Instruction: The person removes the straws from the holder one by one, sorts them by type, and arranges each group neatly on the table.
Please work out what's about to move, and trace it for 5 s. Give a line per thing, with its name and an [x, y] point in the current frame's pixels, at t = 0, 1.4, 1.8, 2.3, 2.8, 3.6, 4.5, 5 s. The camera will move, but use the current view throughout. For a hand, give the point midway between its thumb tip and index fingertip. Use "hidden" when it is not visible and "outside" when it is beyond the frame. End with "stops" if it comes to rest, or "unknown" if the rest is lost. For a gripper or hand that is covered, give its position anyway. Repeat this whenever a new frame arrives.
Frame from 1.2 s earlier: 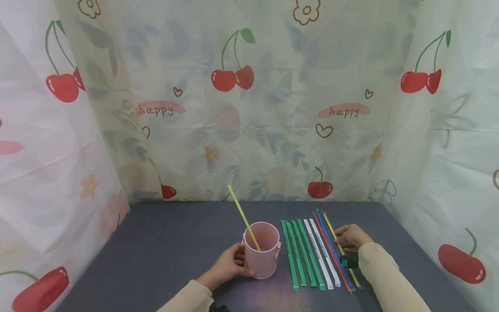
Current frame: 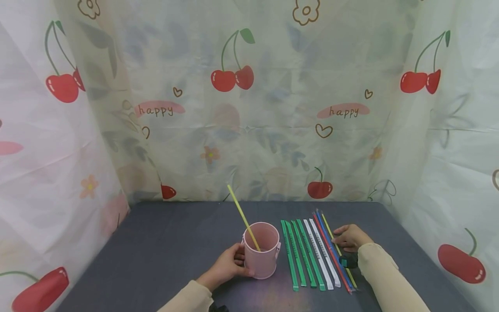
right hand: [332, 235] [330, 229] [319, 216] [294, 199] [271, 196] [248, 213] [244, 225] [244, 223]

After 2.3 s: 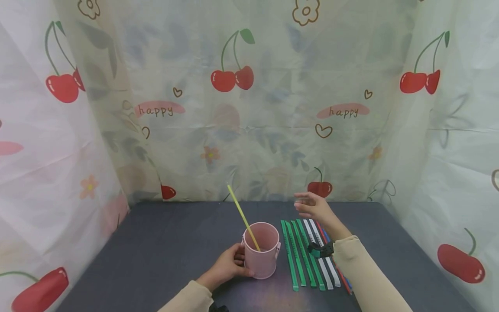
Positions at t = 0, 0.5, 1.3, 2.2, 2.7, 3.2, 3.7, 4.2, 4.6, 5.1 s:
yellow straw: [246, 224] [246, 224] [246, 224] [244, 226] [244, 224] [248, 219] [258, 209] [275, 196] [291, 189] [301, 194]
right hand: [293, 199] [271, 196] [248, 213] [243, 225] [244, 223] [247, 217] [257, 206] [272, 191] [289, 183] [301, 185]

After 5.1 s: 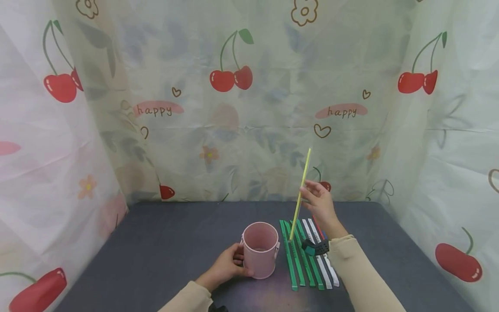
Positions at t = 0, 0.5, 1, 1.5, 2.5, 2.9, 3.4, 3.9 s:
yellow straw: [300, 194] [304, 203] [310, 208] [319, 212] [336, 230] [341, 239] [340, 245] [340, 247]
right hand: [300, 185] [302, 192] [307, 197] [315, 199] [329, 216] [334, 226] [332, 231] [332, 232]

